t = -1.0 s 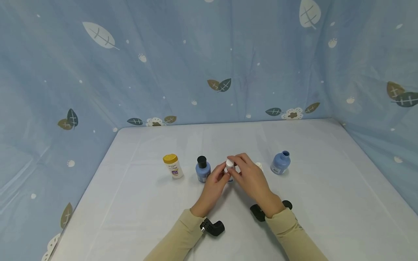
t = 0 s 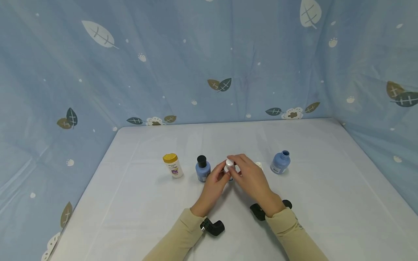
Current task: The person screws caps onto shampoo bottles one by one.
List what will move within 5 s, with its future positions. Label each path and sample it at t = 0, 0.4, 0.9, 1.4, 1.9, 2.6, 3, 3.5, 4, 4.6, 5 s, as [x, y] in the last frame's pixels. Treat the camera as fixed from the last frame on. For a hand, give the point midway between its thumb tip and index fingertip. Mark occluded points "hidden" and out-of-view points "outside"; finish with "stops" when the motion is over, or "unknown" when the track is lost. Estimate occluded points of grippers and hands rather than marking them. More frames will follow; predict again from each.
white bottle cap: hidden hidden hidden hidden [261, 209] [261, 209] [261, 209] [261, 209] [258, 207] [258, 201] [266, 185]
left hand: [229, 167] [229, 167] [229, 167] [229, 166] [229, 163] [252, 163] [263, 163] [264, 166] [262, 169] [260, 166] [259, 167]
right hand: [228, 164] [227, 163] [228, 162] [239, 151] [251, 145] [269, 176] [267, 193] [257, 205] [255, 210] [256, 202] [264, 186]

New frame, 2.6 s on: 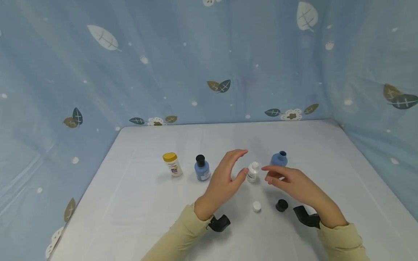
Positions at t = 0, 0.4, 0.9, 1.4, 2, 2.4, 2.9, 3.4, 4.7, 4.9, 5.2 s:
white bottle cap: [257, 207] [257, 207] [257, 207] [254, 205] [254, 200] [262, 184] [262, 181] [266, 174] [262, 165] [261, 166] [258, 165]
left hand: [247, 162] [259, 162] [260, 166] [259, 168] [257, 165] [256, 167] [256, 166] [256, 166] stops
right hand: [265, 175] [262, 192] [253, 204] [251, 208] [253, 201] [260, 185] [262, 183] [265, 173] [261, 163] stops

